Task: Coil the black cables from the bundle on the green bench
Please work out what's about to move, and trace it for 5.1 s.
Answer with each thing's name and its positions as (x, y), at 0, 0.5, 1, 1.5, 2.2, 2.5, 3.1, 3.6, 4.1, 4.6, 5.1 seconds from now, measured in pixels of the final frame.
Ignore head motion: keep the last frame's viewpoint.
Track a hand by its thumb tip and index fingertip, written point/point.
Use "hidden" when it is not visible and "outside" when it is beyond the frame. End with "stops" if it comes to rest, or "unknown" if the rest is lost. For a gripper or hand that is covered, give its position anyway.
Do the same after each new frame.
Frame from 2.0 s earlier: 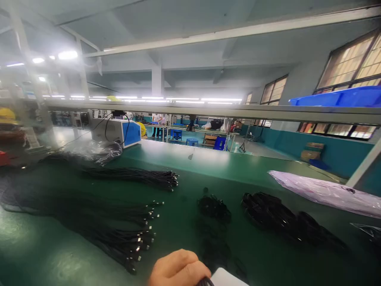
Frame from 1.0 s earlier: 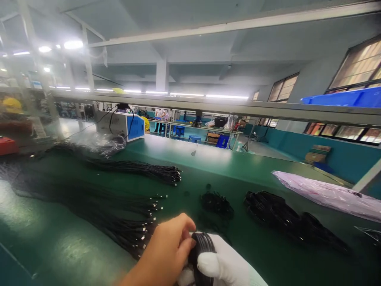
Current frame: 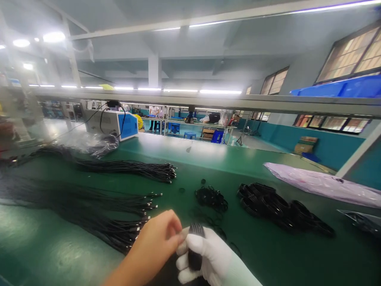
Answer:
black cable: (195, 246) (192, 253) (186, 252) (192, 252) (223, 222) (219, 226) (214, 233) (210, 239) (192, 250) (210, 245) (195, 239)
small black elastic band: hidden hidden hidden hidden hidden hidden (193, 247) (184, 241) hidden hidden hidden
left hand: (180, 246)/(183, 240) (176, 245)/(183, 236) (170, 247)/(180, 248) (178, 239)/(188, 227) (184, 254)/(192, 254) (189, 231)/(188, 236) (185, 232)/(184, 239) (170, 262)/(186, 234) (185, 275)/(189, 249) (192, 232)/(187, 241) (188, 225)/(197, 220)
right hand: (187, 240)/(182, 243) (187, 253)/(177, 245) (180, 280)/(178, 265) (188, 254)/(181, 247) (217, 212)/(211, 209) (211, 219)/(207, 213) unknown

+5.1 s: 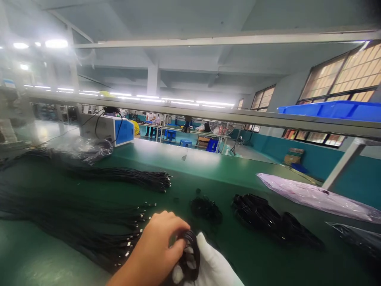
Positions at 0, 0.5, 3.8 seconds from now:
left hand: (182, 238)/(191, 233) (181, 227)/(184, 226) (152, 205)/(156, 212)
right hand: (199, 233)/(178, 242) (186, 250)/(175, 229) (186, 223)/(172, 228)

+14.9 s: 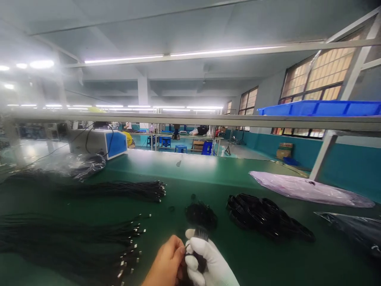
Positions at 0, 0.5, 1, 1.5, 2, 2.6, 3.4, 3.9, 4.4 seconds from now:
black cable: (200, 248) (196, 255) (182, 272) (198, 266) (190, 266) (180, 266) (175, 262) (172, 268) (178, 262)
small black elastic band: (185, 255) (179, 270) hidden hidden hidden hidden hidden hidden hidden
left hand: (189, 242)/(183, 253) outside outside/(182, 262) (178, 274)/(175, 282) (179, 255)/(189, 232) (175, 260)/(184, 244) (172, 264)/(171, 271) (160, 258)/(175, 249) (166, 252)/(176, 235)
right hand: (192, 238)/(189, 235) (185, 276)/(182, 254) (176, 284)/(179, 235) (185, 267)/(182, 259) (197, 274)/(171, 248) (180, 270)/(172, 270) outside/(165, 263) outside/(162, 257) (185, 255)/(162, 265)

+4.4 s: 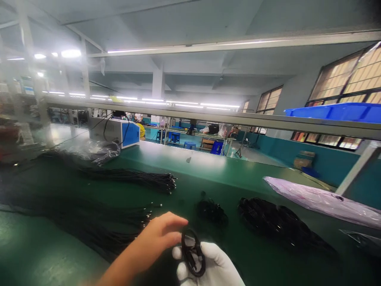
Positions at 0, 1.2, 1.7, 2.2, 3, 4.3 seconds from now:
black cable: (193, 253) (227, 244) hidden hidden hidden hidden
right hand: (201, 248)/(176, 253) (225, 239)/(220, 221) unknown

